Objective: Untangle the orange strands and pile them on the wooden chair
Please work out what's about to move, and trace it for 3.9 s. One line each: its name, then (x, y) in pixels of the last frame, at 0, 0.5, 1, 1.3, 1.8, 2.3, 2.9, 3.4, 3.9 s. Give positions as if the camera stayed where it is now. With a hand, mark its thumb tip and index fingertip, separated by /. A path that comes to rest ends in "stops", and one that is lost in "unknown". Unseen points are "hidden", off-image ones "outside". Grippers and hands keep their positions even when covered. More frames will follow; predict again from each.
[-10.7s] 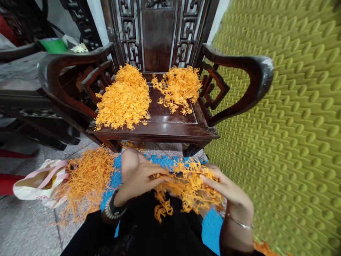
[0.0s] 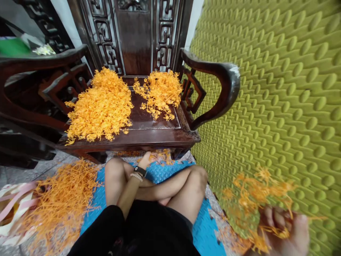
orange branching strand bunch: (258, 203) (262, 203) (187, 183) (164, 187) (154, 190) (156, 228) (158, 239) (158, 248) hidden
right hand: (295, 210)/(288, 223) (299, 210)/(292, 225) (194, 179)/(196, 183) (166, 184)/(171, 186) (166, 196)/(162, 182) (152, 234)/(158, 221) (171, 239)/outside unknown

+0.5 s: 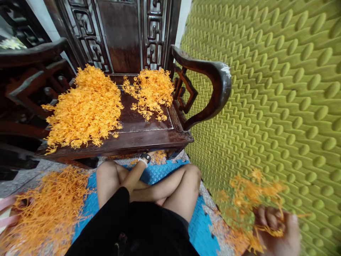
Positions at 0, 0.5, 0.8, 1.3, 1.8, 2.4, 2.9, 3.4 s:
orange branching strand bunch: (253, 203) (181, 186) (156, 194) (146, 199) (147, 246) outside outside hidden
right hand: (287, 208)/(281, 222) (187, 184)/(190, 186) (158, 191)/(164, 193) (158, 207)/(153, 191) (142, 254)/(149, 236) outside unknown

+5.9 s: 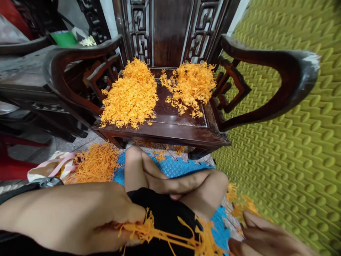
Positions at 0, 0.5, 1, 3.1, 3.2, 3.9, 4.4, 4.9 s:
orange branching strand bunch: hidden (219, 167) (218, 148) (223, 192) (214, 183) (208, 177) (205, 159) (194, 154)
small orange floret tuft: hidden hidden hidden (137, 148) (146, 150) (162, 144) hidden hidden

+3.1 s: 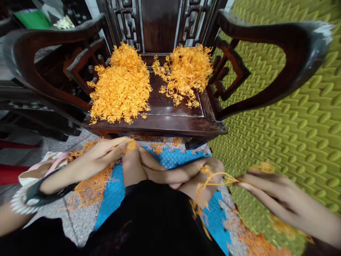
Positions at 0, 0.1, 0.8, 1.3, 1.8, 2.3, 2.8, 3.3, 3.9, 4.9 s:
orange branching strand bunch: (221, 183) (212, 175) (207, 170) (203, 152) (191, 147) (184, 174) (178, 206) (200, 171) (216, 146) (170, 175)
small orange floret tuft: (131, 146) (140, 147) (157, 138) hidden hidden hidden hidden hidden hidden hidden
left hand: (127, 147)/(133, 151) (141, 143)/(152, 143) (155, 127)/(166, 127) (127, 73)/(128, 74) (176, 115)/(184, 91) (170, 164)/(164, 179) outside/(149, 214) (130, 129)/(140, 136) (123, 79)/(121, 65) (184, 170)/(176, 172)
right hand: (241, 184)/(230, 188) (232, 180)/(217, 180) (217, 165)/(204, 161) (212, 149)/(202, 146) (201, 146)/(192, 144) (198, 177)/(195, 186) unknown

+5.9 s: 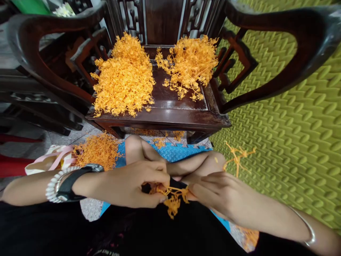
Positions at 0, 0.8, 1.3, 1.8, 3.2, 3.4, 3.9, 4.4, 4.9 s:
orange branching strand bunch: (178, 196) (161, 178) (181, 201) (167, 168) (172, 182) (167, 185) (176, 170) (188, 155) (192, 136)
left hand: (166, 194)/(159, 196) (165, 155)/(164, 156) (154, 196)/(143, 201) (152, 172)/(149, 174) (161, 183)/(157, 187) (170, 179)/(166, 168) (166, 186)/(160, 186) (117, 100)/(116, 104) (121, 53)/(103, 41)
right hand: (188, 192)/(203, 205) (162, 160)/(167, 163) (191, 200)/(205, 215) (182, 182)/(176, 174) unknown

